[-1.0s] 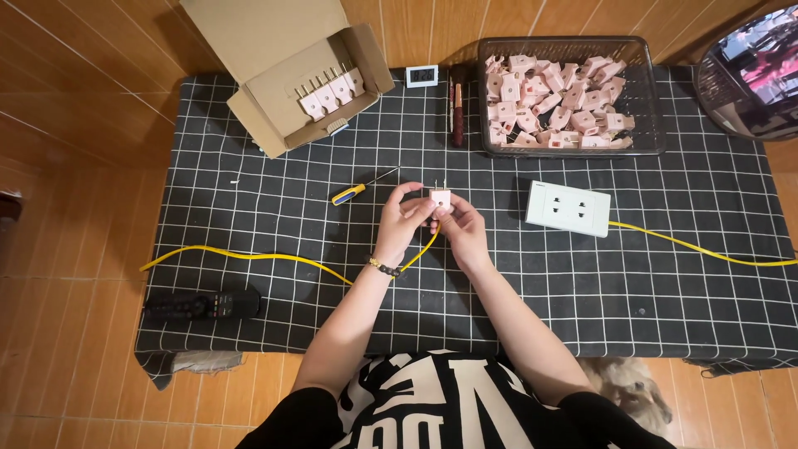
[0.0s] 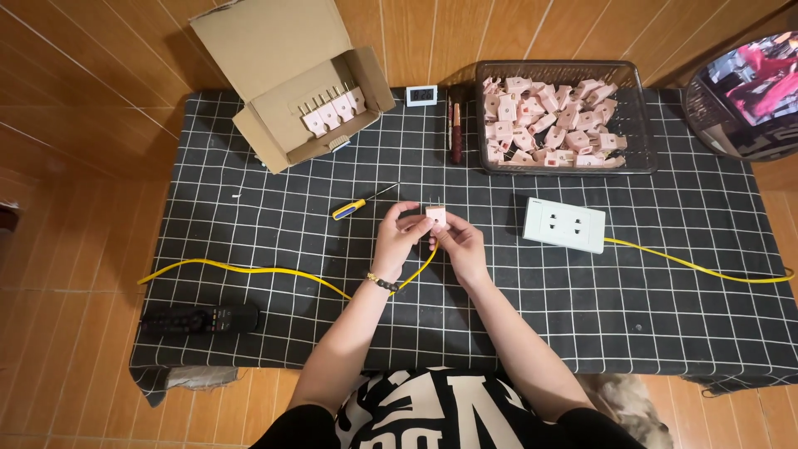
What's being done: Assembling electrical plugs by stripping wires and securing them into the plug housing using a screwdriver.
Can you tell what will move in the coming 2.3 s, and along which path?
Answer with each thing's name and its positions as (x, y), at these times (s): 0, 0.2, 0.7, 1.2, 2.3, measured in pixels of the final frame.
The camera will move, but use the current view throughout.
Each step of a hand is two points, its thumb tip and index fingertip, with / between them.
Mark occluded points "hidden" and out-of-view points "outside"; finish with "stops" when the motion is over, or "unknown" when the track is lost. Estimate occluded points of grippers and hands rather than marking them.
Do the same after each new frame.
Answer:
left hand: (433, 221)/(420, 204) (432, 220)/(421, 204) (432, 220)/(424, 207) (435, 218)/(426, 203) (386, 201)/(379, 188)

